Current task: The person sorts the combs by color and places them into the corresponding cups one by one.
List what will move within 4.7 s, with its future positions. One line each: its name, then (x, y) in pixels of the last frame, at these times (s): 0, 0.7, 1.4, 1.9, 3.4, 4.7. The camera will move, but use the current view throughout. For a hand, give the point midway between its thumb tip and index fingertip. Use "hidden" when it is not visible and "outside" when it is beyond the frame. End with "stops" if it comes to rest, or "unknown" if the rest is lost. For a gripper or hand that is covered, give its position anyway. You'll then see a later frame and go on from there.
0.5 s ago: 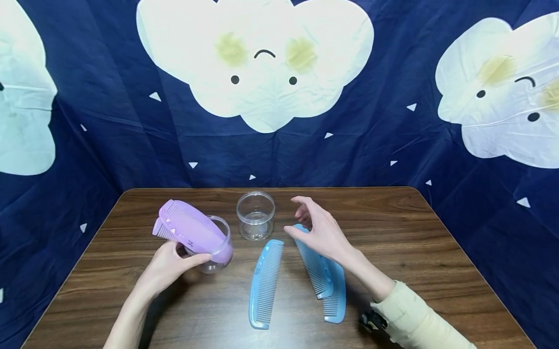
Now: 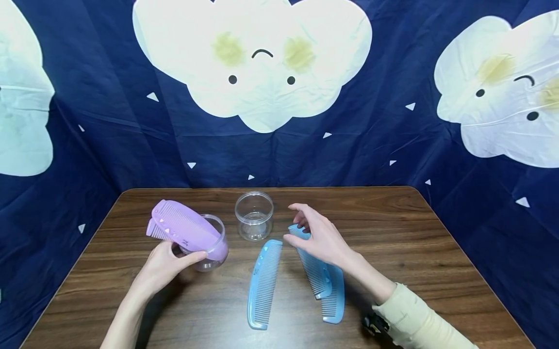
left hand: (191, 248) (183, 238) (148, 210) (162, 198) (240, 190) (253, 199)
right hand: (280, 223) (273, 240) (268, 248) (261, 255) (252, 289) (255, 291)

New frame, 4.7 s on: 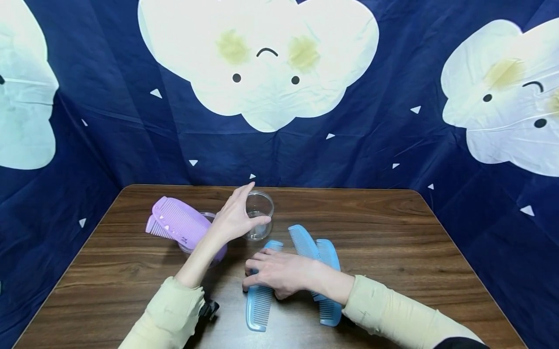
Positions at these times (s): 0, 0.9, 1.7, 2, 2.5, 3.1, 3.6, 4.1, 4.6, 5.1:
clear plastic cup: (257, 215) (257, 215) (256, 215) (256, 216) (260, 221) (264, 229) (266, 236) (269, 242) stops
blue comb: (259, 289) (262, 289) (265, 286) (271, 276) (281, 266) (291, 253) (296, 235) (298, 214) (291, 196) (276, 199)
left hand: (254, 199) (249, 203) (250, 205) (250, 205) (253, 210) (259, 220) (262, 227) (263, 232) (265, 237) (264, 237)
right hand: (253, 292) (255, 292) (259, 288) (265, 280) (275, 267) (284, 253) (286, 237) (290, 213) (282, 194) (267, 196)

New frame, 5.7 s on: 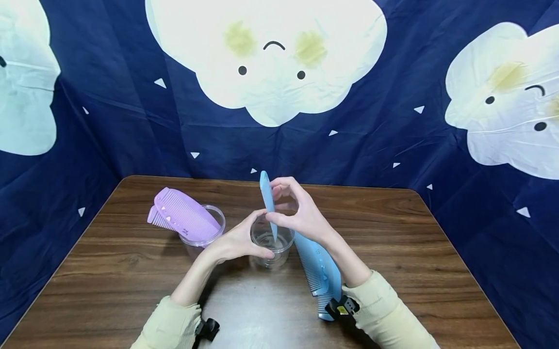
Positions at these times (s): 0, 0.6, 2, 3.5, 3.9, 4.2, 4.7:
blue comb: (269, 205) (265, 217) (260, 238) stops
blue comb: (311, 259) (311, 259) (311, 259) (311, 259) (301, 247) stops
right hand: (260, 201) (255, 212) (294, 213) (294, 244) stops

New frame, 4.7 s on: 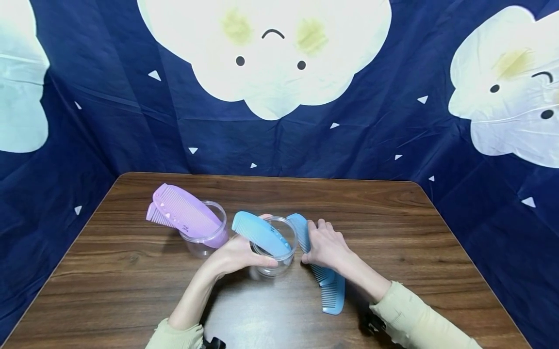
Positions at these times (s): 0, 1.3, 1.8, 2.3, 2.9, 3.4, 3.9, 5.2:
blue comb: (306, 244) (315, 217) (312, 203) (301, 188) (281, 194) (276, 204) (273, 211) (267, 227)
right hand: (299, 242) (308, 214) (306, 199) (294, 186) (274, 194) (268, 202) (265, 209) (272, 216)

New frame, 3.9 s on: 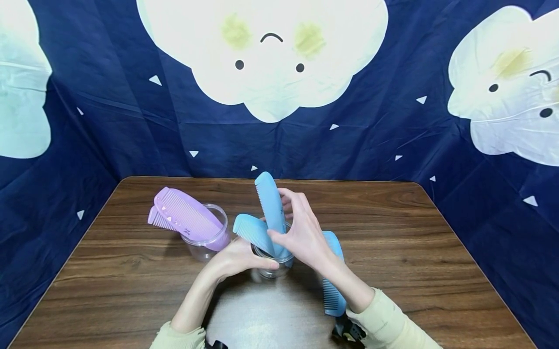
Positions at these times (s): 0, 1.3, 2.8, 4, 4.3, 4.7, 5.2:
blue comb: (273, 213) (268, 229) stops
blue comb: (334, 289) (334, 289) (334, 289) (334, 289) (333, 271) stops
right hand: (265, 211) (272, 218) (328, 240) (322, 252) (323, 252) (321, 252) (325, 255)

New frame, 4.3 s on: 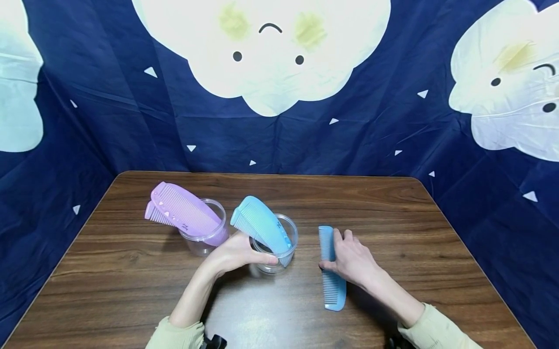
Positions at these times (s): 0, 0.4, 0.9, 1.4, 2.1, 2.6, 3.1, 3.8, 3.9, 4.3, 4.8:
blue comb: (333, 270) (332, 271) (336, 271) (334, 263) (331, 248) (332, 241) (327, 223) (312, 189) (309, 184) (296, 181) (281, 195)
right hand: (322, 247) (320, 248) (324, 251) (320, 246) (318, 236) (319, 232) (317, 217) (300, 185) (297, 180) (284, 175) (269, 189)

